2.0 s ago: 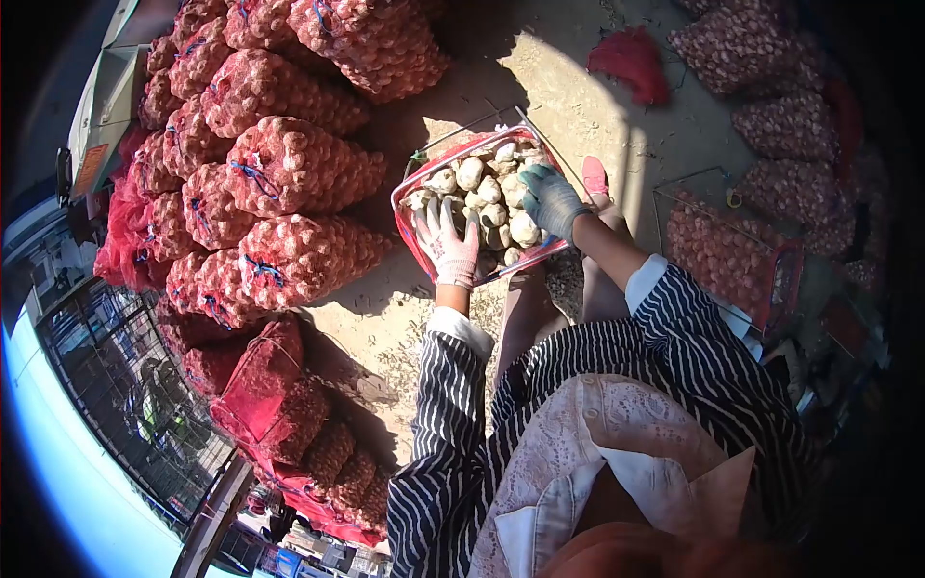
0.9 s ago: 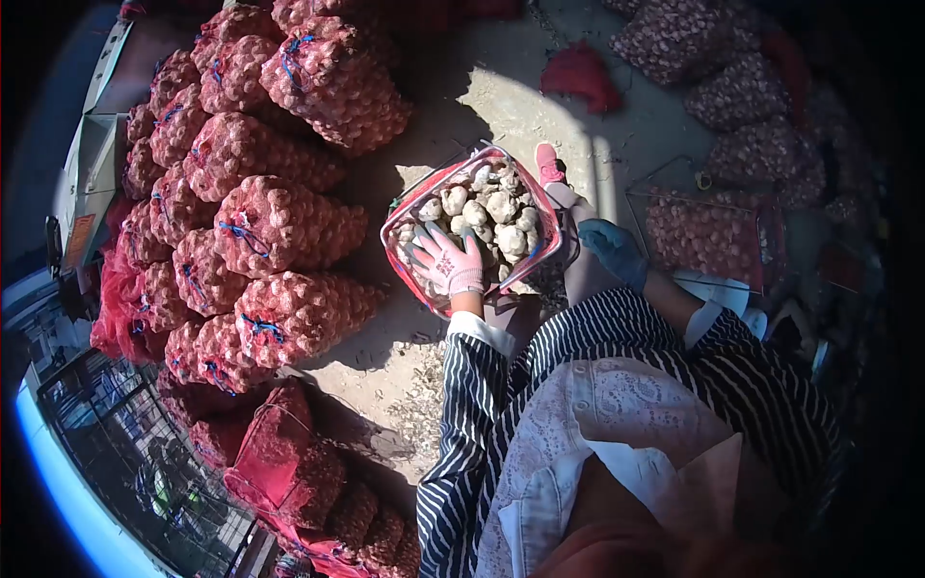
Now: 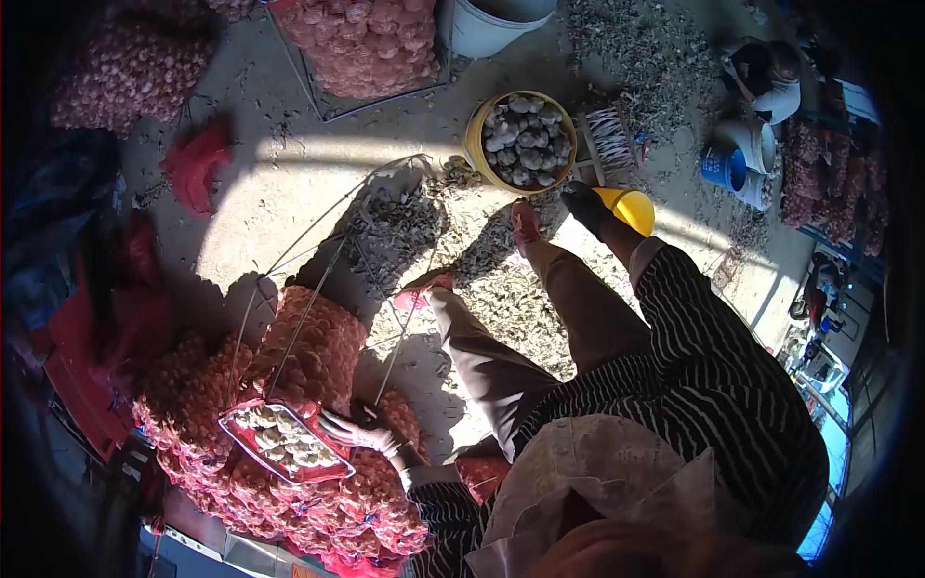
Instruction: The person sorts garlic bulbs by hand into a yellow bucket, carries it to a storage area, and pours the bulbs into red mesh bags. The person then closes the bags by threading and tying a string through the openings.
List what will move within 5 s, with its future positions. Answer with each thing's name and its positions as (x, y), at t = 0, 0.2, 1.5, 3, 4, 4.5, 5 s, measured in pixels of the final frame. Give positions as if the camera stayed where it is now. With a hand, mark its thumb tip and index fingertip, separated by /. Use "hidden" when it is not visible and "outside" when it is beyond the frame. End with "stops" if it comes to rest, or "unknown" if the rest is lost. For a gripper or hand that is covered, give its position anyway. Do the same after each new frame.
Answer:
yellow bucket of garlic: (520, 142) (520, 142) (451, 225) stops
handful of garlic bulbs: hidden hidden hidden (448, 230) (374, 348) (269, 437) (280, 490)
left hand: (356, 396)/(327, 404) (429, 280)/(424, 275) (433, 265)/(427, 262) (453, 241)/(453, 227) (386, 371)/(367, 356) (316, 476)/(298, 482) (322, 495)/(314, 499)
right hand: (558, 194)/(563, 188) (572, 156)/(578, 149) (454, 204)/(459, 178) (431, 211)/(432, 207) (375, 360)/(359, 320) (259, 436)/(258, 428) (269, 489)/(265, 482)

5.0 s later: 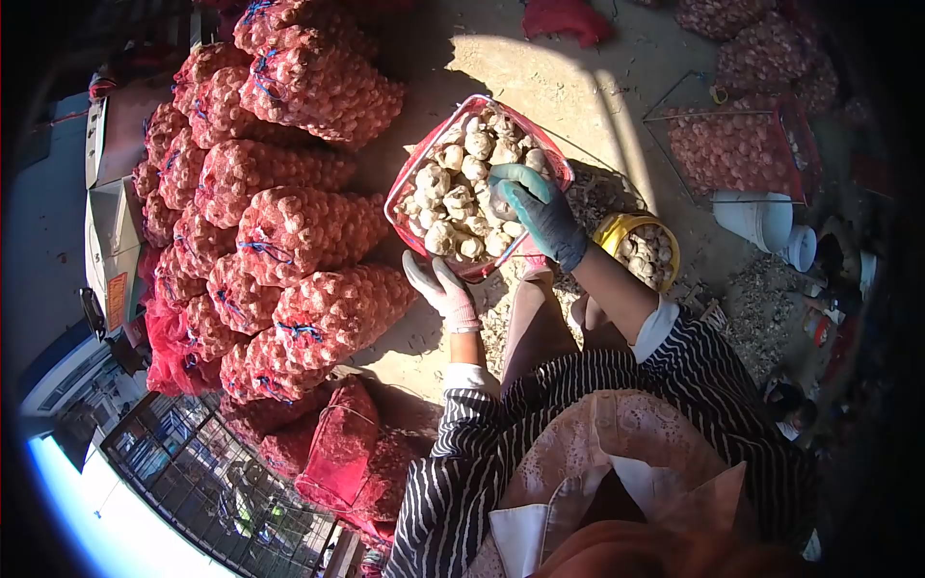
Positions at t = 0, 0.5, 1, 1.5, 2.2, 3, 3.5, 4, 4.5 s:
single garlic bulb: hidden hidden hidden hidden (628, 254) (532, 220) (474, 134) (459, 131) (475, 137)
left hand: (441, 259)/(409, 251) (441, 220)/(404, 206) (459, 229)/(431, 201) (458, 226)/(429, 200) (457, 227)/(433, 200) (459, 229)/(421, 201) (476, 242)/(448, 205) (482, 230)/(440, 198) (516, 224)/(489, 185)
right hand: (505, 185)/(493, 176) (595, 231)/(588, 224) (634, 259)/(645, 241) (611, 253)/(627, 242) (620, 256)/(630, 248) (525, 234)/(523, 199) (466, 143)/(469, 128) (453, 138)/(454, 120) (499, 96)/(495, 92)

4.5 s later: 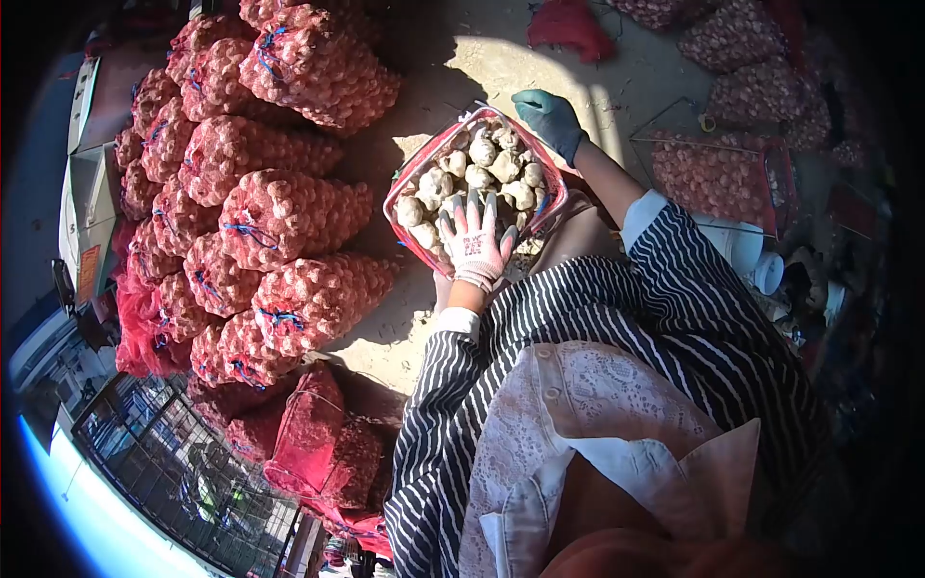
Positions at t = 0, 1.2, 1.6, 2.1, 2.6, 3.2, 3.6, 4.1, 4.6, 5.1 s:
open red mesh bag of garlic: (474, 188) (474, 188) (474, 188) (474, 188) (463, 163) (449, 175) (458, 188) (463, 190) (481, 187) (480, 194)
metal wire bag stand: (474, 176) (474, 176) (474, 176) (474, 176) (453, 150) (421, 144) (432, 173) (434, 159) (459, 163) (461, 159)
left hand: (511, 236)/(491, 196) (366, 219)/(353, 215) (363, 188)/(384, 187) (379, 170)/(401, 180) (406, 175)/(393, 174) (351, 206)/(361, 203) (417, 244)/(413, 256) (423, 243)/(422, 246) (434, 249)/(431, 250) (421, 153)/(410, 151)
right hand: (512, 113)/(508, 108) (491, 120)/(491, 119) (465, 83)/(471, 91) (433, 110)/(461, 126) (438, 131)/(452, 121) (405, 161)/(404, 147) (409, 166)/(407, 156) (400, 132)/(402, 126) (453, 80)/(457, 87) (446, 111)/(457, 102)

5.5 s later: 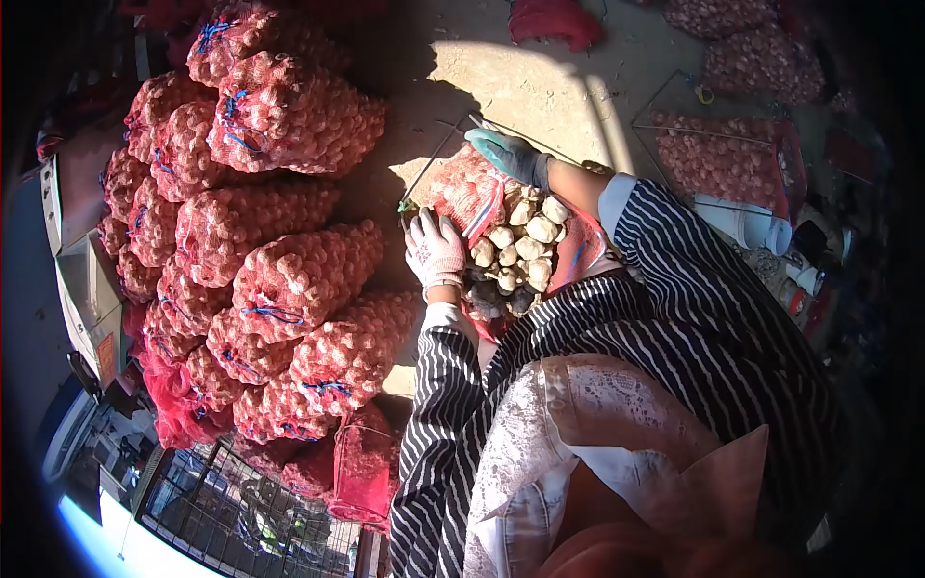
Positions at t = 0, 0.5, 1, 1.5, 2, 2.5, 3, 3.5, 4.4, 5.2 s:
open red mesh bag of garlic: (509, 231) (507, 222) (506, 221) (515, 245) (509, 243) (506, 247) (499, 251) (494, 236) (507, 236) (591, 176)
metal wire bag stand: (480, 195) (485, 192) (484, 193) (505, 220) (510, 218) (495, 229) stops
left hand: (446, 221)/(423, 209) (456, 229)/(437, 208) (448, 221)/(433, 202) (431, 210)/(422, 197) (436, 223)/(411, 205) (518, 332)/(500, 319) (465, 328)/(479, 335) (436, 332)/(431, 306) (481, 340)/(470, 327) (574, 270)/(569, 282)
right hand: (478, 159)/(471, 151) (557, 196)/(554, 179) (561, 201)/(552, 188) (589, 244)/(606, 236) (600, 229)/(597, 238) (550, 222)/(559, 223) (565, 219)/(573, 230) (556, 202)/(552, 170) (565, 168)/(558, 172) (669, 106)/(671, 110)

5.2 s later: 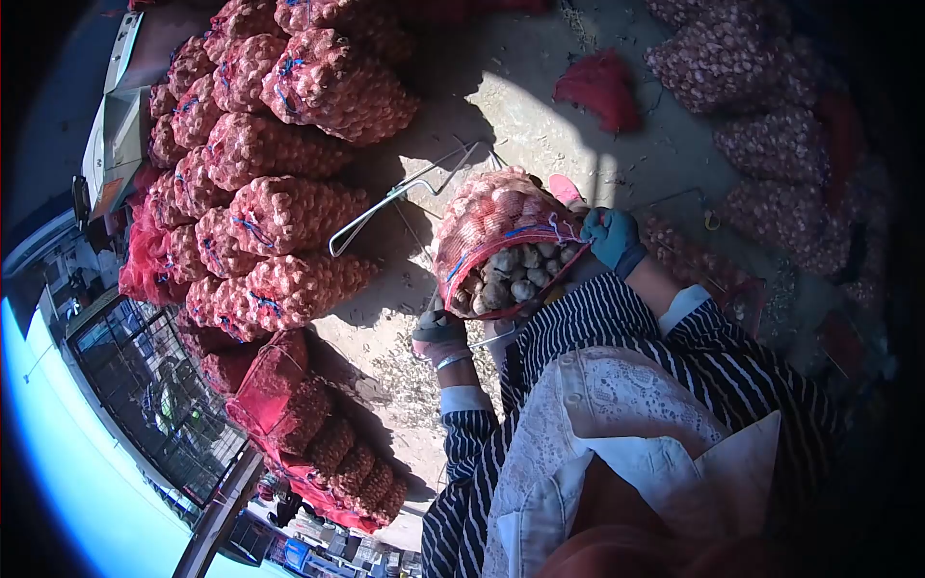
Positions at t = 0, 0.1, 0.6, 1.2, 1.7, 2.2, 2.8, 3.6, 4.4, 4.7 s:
open red mesh bag of garlic: (506, 243) (528, 229) (605, 162) (590, 165) (586, 175) (590, 181) (595, 182) (618, 168) (614, 179) (612, 183)
metal wire bag stand: (426, 246) (426, 246) (426, 246) (426, 246) (442, 284) (435, 349) (410, 337) stops
left hand: (449, 303)/(443, 310) (463, 277)/(464, 283) (570, 165)/(570, 170) (429, 350)/(438, 348) (430, 387)/(436, 375) (489, 427)/(482, 422) (554, 234)/(518, 232) (533, 152)/(548, 141) (554, 164)/(528, 141) (530, 137)/(527, 142)
right hand: (598, 217)/(596, 220) (624, 214)/(626, 217) (696, 200)/(695, 196) (673, 170)/(675, 170) (667, 179)/(672, 177) (664, 187)/(665, 188) (671, 198)/(667, 198) (682, 200)/(671, 192) (649, 211)/(667, 212) (668, 219)/(671, 211)

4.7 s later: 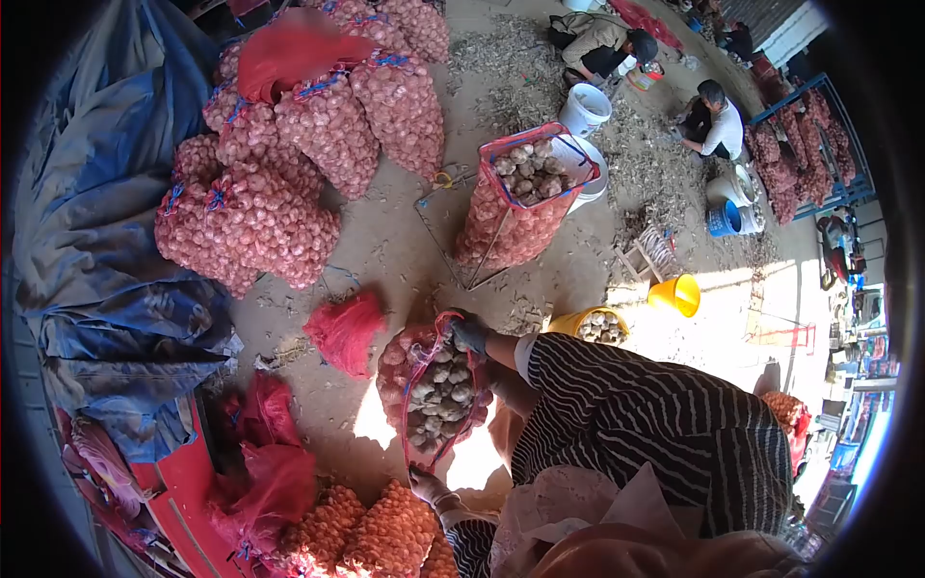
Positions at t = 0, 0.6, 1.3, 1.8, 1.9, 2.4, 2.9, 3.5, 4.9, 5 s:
open red mesh bag of garlic: (431, 387) (423, 388) (426, 378) (410, 385) (412, 397) (424, 429) (448, 540) outside outside outside
left hand: (409, 465)/(414, 459) (398, 447)/(390, 449) (412, 434)/(406, 434) (394, 466)/(393, 465) (399, 467)/(399, 464) (431, 476)/(435, 477) outside outside outside outside
right hand: (449, 319)/(440, 313) (421, 337)/(411, 335) (432, 310)/(423, 311) (434, 307)/(428, 314) (428, 305)/(427, 311) (428, 336)/(429, 337) (464, 495)/(470, 496) (451, 548)/(451, 552) outside outside

